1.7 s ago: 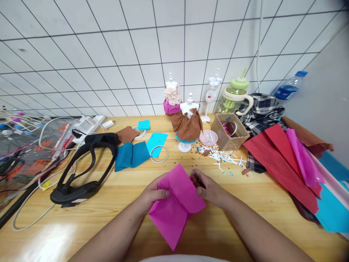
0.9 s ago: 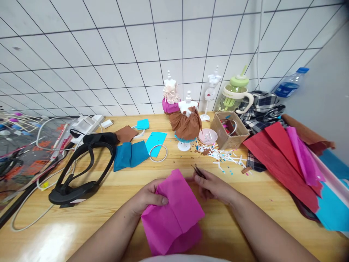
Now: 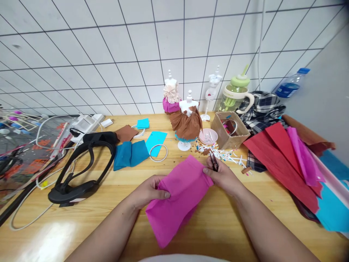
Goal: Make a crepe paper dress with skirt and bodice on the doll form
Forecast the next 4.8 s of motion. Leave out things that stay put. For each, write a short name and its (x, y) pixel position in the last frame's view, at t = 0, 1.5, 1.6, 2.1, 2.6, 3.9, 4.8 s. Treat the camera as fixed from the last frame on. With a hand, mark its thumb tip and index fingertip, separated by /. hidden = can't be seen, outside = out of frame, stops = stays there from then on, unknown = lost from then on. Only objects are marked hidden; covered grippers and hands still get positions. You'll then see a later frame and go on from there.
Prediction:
black thread snips: (214, 162) (194, 183) (196, 187) (196, 187) (207, 173) (213, 172) (193, 189)
left hand: (171, 198)/(178, 187) (175, 191)/(171, 181) (175, 191)/(171, 180) (174, 192)/(170, 177) (174, 202)/(174, 180) (180, 202)/(182, 187) (178, 193)/(180, 184)
right hand: (201, 169)/(212, 168) (195, 180)/(200, 191) (194, 182)/(200, 193) (198, 179)/(200, 194) (198, 176)/(205, 180) (201, 171)/(202, 172) (191, 189)/(196, 198)

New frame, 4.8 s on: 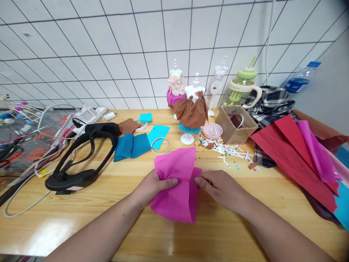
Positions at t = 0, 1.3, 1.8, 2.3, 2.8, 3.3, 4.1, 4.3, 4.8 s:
black thread snips: (196, 180) (190, 182) stops
left hand: (181, 182)/(182, 174) (184, 183)/(183, 175) (185, 185)/(184, 175) (186, 187)/(185, 178) stops
right hand: (195, 180)/(199, 190) (190, 181)/(198, 193) (189, 181)/(196, 193) (189, 181)/(196, 193) (188, 182)/(195, 193) (187, 182)/(192, 193) (188, 182)/(200, 195) stops

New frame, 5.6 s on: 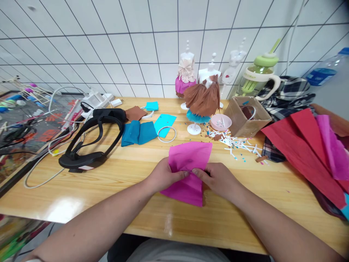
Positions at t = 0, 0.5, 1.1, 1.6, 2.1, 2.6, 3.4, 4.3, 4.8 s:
large magenta crepe paper sheet: (188, 174) (188, 174) (188, 176) (189, 179) (189, 178) (189, 181) (189, 180) (189, 182) (189, 183)

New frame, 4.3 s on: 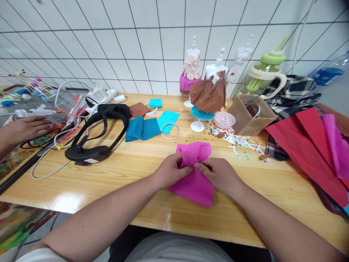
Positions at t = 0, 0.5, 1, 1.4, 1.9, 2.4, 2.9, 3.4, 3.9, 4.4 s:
large magenta crepe paper sheet: (193, 177) (193, 178) (194, 180) (194, 178) (194, 175) (194, 174) (195, 176) (196, 177) (195, 179) (184, 171)
black thread snips: (195, 166) (194, 167) (195, 167) (195, 167) (196, 163) (197, 163) (197, 163) (196, 164) (196, 164) (209, 158)
right hand: (195, 164)/(203, 175) (193, 166)/(202, 177) (195, 164)/(203, 176) (194, 165)/(202, 176) (195, 161)/(206, 173) (196, 161)/(206, 174) (196, 161)/(207, 174) (195, 163)/(204, 174) (196, 161)/(206, 174) (204, 158)/(201, 160)

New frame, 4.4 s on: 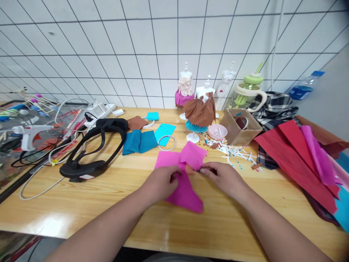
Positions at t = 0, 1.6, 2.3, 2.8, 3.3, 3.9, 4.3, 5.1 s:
large magenta crepe paper sheet: (181, 183) (174, 182) (174, 182) (175, 181) (174, 180) (140, 140) (124, 149) (124, 149)
small magenta crepe paper piece: (193, 156) (193, 156) (193, 156) (193, 156) (193, 156) (193, 156) (186, 154) (194, 168)
black thread snips: (205, 170) (211, 170) (211, 170) (211, 170) (211, 170) (208, 168) (231, 174) (218, 146)
smartphone in dark red case: hidden hidden hidden (278, 156) (279, 158) (286, 161) stops
left hand: (176, 181)/(183, 175) (167, 174)/(174, 173) (168, 174)/(174, 173) (168, 173)/(175, 173) (172, 180)/(175, 166) (139, 143)/(137, 137) (179, 173)/(183, 162) (194, 203)/(201, 193)

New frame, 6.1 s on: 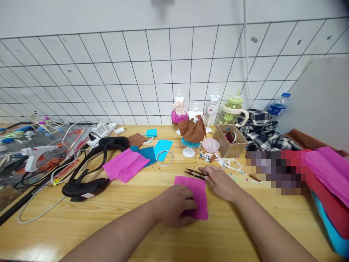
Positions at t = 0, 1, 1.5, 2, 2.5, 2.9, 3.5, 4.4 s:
small magenta crepe paper piece: (192, 196) (192, 195) (186, 184) (186, 170) (186, 172) (188, 174) (190, 182) (189, 176)
black thread snips: (196, 174) (209, 164) (214, 166) stops
left hand: (193, 223)/(196, 212) (186, 207)/(190, 206) (174, 184)/(180, 186) (183, 194)/(182, 195) (183, 191)/(183, 193) (186, 196)/(187, 188) (179, 190)/(188, 190) (179, 177)/(181, 167)
right hand: (209, 174)/(206, 172) (219, 168)/(219, 168) (199, 191)/(198, 189) (197, 196)/(194, 193) (197, 192)/(193, 192) (196, 190)/(194, 192) (199, 198)/(193, 188) (202, 175)/(206, 181)

